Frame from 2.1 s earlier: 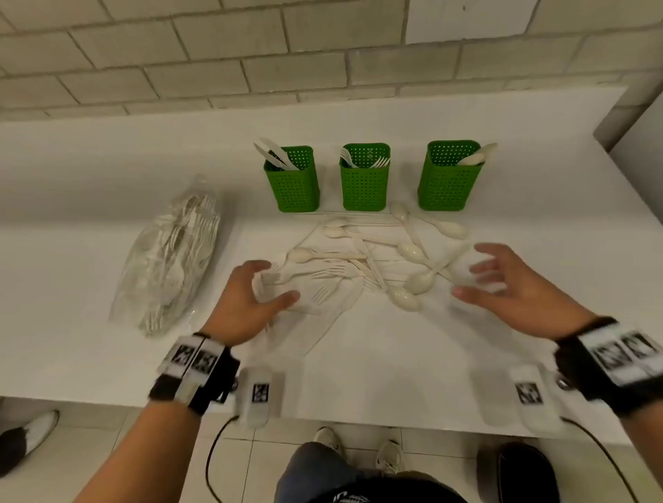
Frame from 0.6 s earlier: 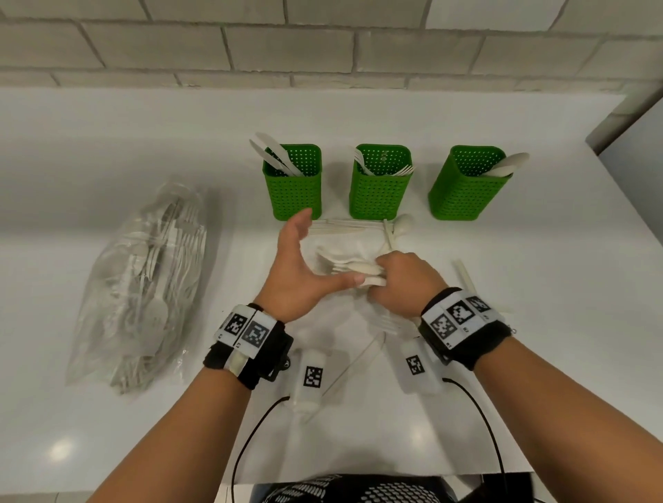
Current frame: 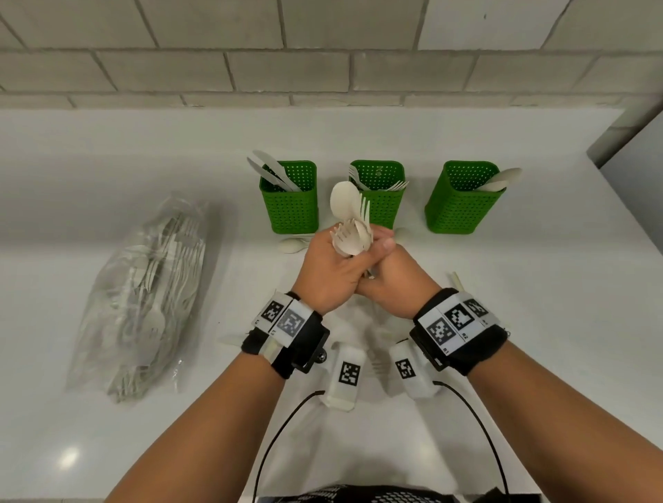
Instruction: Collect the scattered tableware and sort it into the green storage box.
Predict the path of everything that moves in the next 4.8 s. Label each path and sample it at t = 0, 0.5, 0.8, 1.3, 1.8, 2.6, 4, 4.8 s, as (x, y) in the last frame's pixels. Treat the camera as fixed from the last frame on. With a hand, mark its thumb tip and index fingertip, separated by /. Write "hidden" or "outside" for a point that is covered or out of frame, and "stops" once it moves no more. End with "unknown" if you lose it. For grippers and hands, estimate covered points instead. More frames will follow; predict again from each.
bunch of white plastic cutlery: (352, 228) (358, 232) (339, 224) (340, 215) (317, 237) (357, 273) (271, 246) (167, 310)
left hand: (383, 242)/(383, 236) (384, 253)/(376, 243) (363, 233)/(365, 229) (369, 242)/(355, 240) (348, 245)/(348, 247) (385, 286)/(385, 290) (310, 261)/(301, 260) (204, 319)/(195, 326)
right hand: (346, 277)/(338, 237) (353, 271)/(348, 243) (336, 276)/(337, 249) (338, 275)/(337, 249) (423, 312)/(430, 273) (424, 328)/(424, 320) (360, 375)/(355, 362) (268, 397)/(250, 311)

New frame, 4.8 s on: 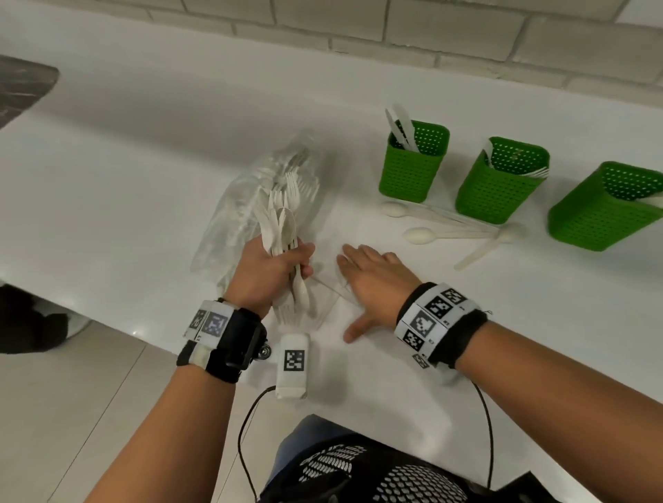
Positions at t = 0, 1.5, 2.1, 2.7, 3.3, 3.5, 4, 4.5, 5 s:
bunch of white plastic cutlery: (282, 230) (351, 215) (378, 216) (430, 212) (406, 207) (394, 207) (410, 225) (400, 231) (346, 217)
white plastic spoon: (437, 235) (412, 235) (440, 206) (458, 211) hidden hidden hidden hidden hidden
cream plastic spoon: (494, 244) (494, 244) (494, 244) (494, 244) (494, 244) (494, 244) (471, 255) (446, 268) hidden
left hand: (310, 248)/(303, 251) (376, 219)/(377, 215) (415, 234)/(400, 220) (446, 252)/(447, 220) (429, 240)/(421, 233) (426, 224)/(416, 222) (435, 251)/(434, 242) (429, 245)/(431, 236) (374, 222)/(365, 212)
right hand: (343, 337)/(343, 257) (431, 236)/(429, 231) (435, 215)/(441, 228) (435, 233)/(439, 220) (514, 293)/(493, 239) (536, 334)/(507, 294) (502, 312)/(482, 290) (458, 259)/(458, 242) (421, 254)/(430, 242)

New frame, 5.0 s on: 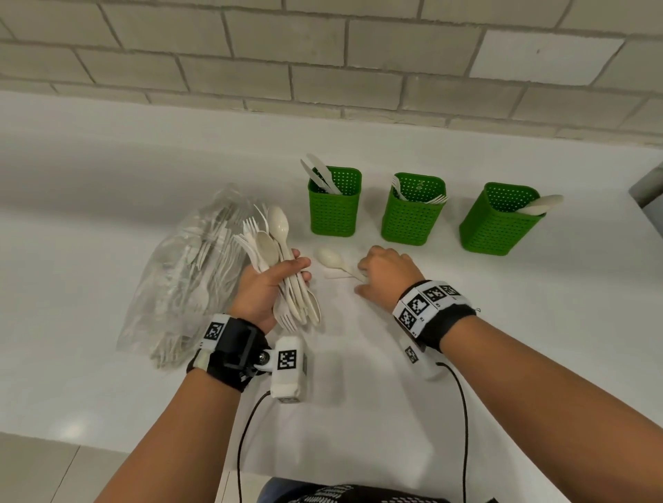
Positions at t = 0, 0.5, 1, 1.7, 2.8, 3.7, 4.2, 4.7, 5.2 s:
bunch of white plastic cutlery: (278, 263) (303, 269) (336, 275) (336, 267) (343, 258) (304, 236) (347, 262) (354, 260) (349, 262)
small bunch of white plastic spoons and knives: (340, 264) (363, 252) (404, 228) (405, 236) (422, 217) (415, 237) (452, 211) (405, 248) (405, 238)
left hand: (305, 264)/(296, 256) (330, 273)/(327, 264) (360, 282)/(360, 278) (356, 273)/(364, 262) (370, 255)/(366, 245) (331, 230)/(329, 225) (374, 275)/(374, 260) (381, 280)/(382, 254) (374, 276)/(378, 256)
right hand: (357, 285)/(364, 272) (359, 253)/(360, 259) (407, 263)/(404, 260) (398, 245)/(409, 271) (393, 226)/(394, 251) (395, 258)/(395, 261) (428, 193)/(421, 229) (371, 262)/(379, 272) (370, 256)/(376, 259)

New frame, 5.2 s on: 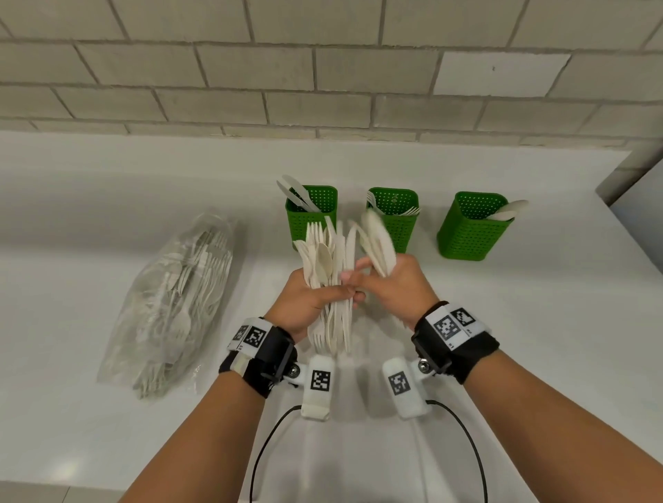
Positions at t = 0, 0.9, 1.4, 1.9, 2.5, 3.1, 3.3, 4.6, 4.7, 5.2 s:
bunch of white plastic cutlery: (327, 278) (276, 259) (299, 267) (288, 250) (326, 275) (317, 272) (311, 265) (306, 256) (308, 260) (315, 277)
small bunch of white plastic spoons and knives: (380, 251) (376, 267) (394, 237) (355, 282) (373, 256) (371, 256) (362, 271) (401, 253) (394, 268) (393, 246)
left hand: (352, 290)/(356, 270) (304, 251)/(297, 242) (330, 268)/(323, 254) (318, 268)/(314, 248) (354, 296)/(353, 272) (344, 289)/(344, 282) (336, 280)/(340, 270) (330, 263)/(331, 259) (334, 267)/(335, 260) (347, 287)/(356, 280)
right hand: (347, 271)/(354, 273) (356, 282)/(358, 291) (367, 234)/(361, 240) (348, 308)/(374, 307) (345, 264)/(354, 270) (358, 300)/(367, 271) (343, 289)/(367, 290) (364, 273)/(372, 264) (360, 283)/(363, 277) (367, 242)/(367, 255)

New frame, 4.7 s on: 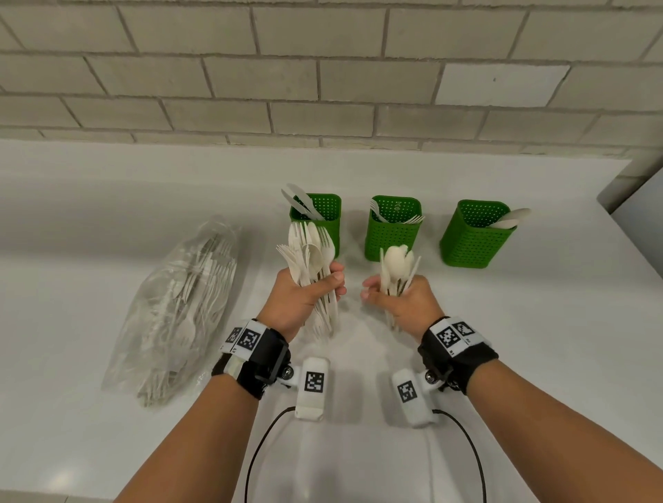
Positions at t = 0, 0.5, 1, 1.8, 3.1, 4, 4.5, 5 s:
bunch of white plastic cutlery: (313, 268) (320, 285) (283, 277) (281, 284) (312, 280) (324, 286) (335, 281) (320, 290)
small bunch of white plastic spoons and knives: (398, 276) (397, 254) (372, 309) (394, 266) (399, 273) (389, 255) (383, 265) (403, 254)
left hand: (338, 275)/(339, 268) (352, 295)/(360, 287) (308, 271)/(315, 269) (306, 294)/(313, 276) (343, 282)/(349, 278) (358, 290)/(367, 287) (363, 306)/(360, 308) (350, 286)/(358, 288)
right hand: (364, 291)/(367, 285) (371, 250)/(371, 263) (369, 358)/(370, 326) (355, 297)/(364, 278) (368, 285)/(371, 283) (359, 264)/(360, 262) (340, 295)/(342, 280) (377, 249)/(375, 240)

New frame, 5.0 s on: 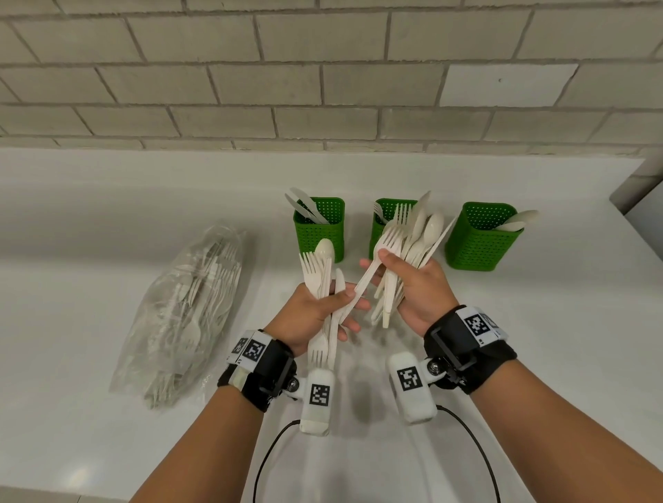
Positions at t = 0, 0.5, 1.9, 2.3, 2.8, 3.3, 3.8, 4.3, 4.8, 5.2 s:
bunch of white plastic cutlery: (323, 294) (309, 273) (324, 275) (390, 264) (378, 262) (389, 276) (392, 265) (358, 291) (355, 297) (312, 274)
small bunch of white plastic spoons and knives: (406, 257) (369, 280) (374, 278) hidden hidden hidden hidden hidden hidden hidden
left hand: (353, 290)/(361, 292) (335, 263)/(344, 259) (335, 257)/(355, 253) (337, 262)/(347, 246) (360, 292)/(375, 261) (299, 241)/(321, 246) (367, 279)/(353, 260) (377, 330)/(377, 294) (377, 336)/(366, 269) (354, 293)/(357, 258)
right hand: (380, 252)/(378, 243) (342, 319)/(347, 290) (341, 296)/(340, 277) (363, 272)/(366, 252) (355, 278)/(357, 269) (368, 291)/(367, 283) (369, 279)/(369, 260) (343, 303)/(344, 284) (349, 332)/(346, 301) (330, 313)/(334, 295)

